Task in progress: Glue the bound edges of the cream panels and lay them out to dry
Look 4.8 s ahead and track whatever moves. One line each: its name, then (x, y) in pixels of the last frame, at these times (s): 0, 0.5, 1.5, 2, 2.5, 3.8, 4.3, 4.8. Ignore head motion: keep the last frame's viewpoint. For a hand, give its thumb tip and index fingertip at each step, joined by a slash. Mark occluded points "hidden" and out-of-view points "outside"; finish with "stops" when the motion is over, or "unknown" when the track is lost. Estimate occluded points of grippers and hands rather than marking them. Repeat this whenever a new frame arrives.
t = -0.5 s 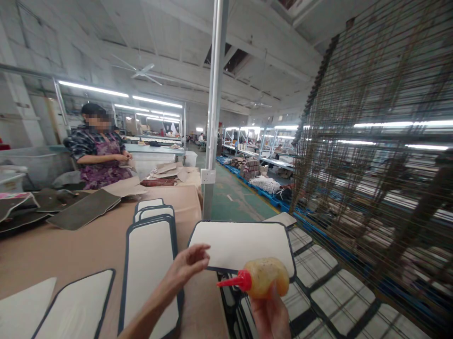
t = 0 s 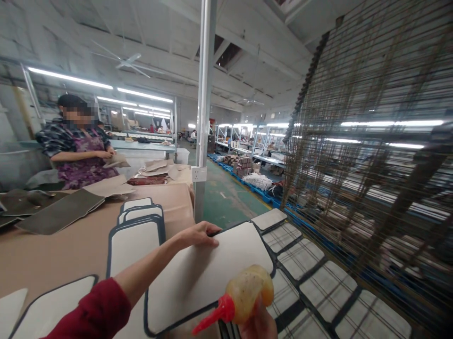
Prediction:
glue squeeze bottle with red nozzle: (287, 278) (322, 279) (304, 255) (306, 259) (305, 275) (319, 291) stops
cream panel with navy binding: (209, 275) (184, 285) (153, 320) (148, 327) (148, 326) (143, 306) (152, 302) (165, 299)
left hand: (222, 248)/(222, 245) (200, 257)/(209, 255) (169, 293)/(189, 281) (164, 293)/(190, 279) (168, 281)/(189, 273) (167, 262)/(188, 256) (171, 262)/(191, 255) (179, 261)/(196, 253)

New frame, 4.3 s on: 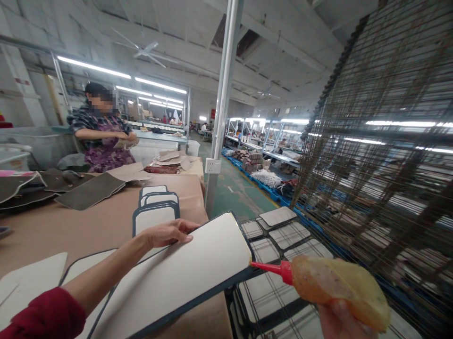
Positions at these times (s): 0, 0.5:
cream panel with navy binding: (177, 275) (187, 274)
right hand: (335, 286)/(350, 268) (326, 286)/(340, 275)

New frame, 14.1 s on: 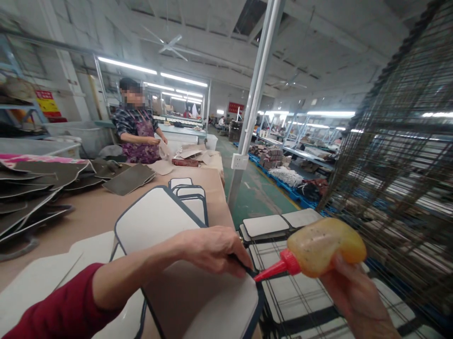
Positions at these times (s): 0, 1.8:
cream panel with navy binding: (185, 264) (171, 272)
left hand: (244, 281)/(246, 292) (241, 271)/(231, 271)

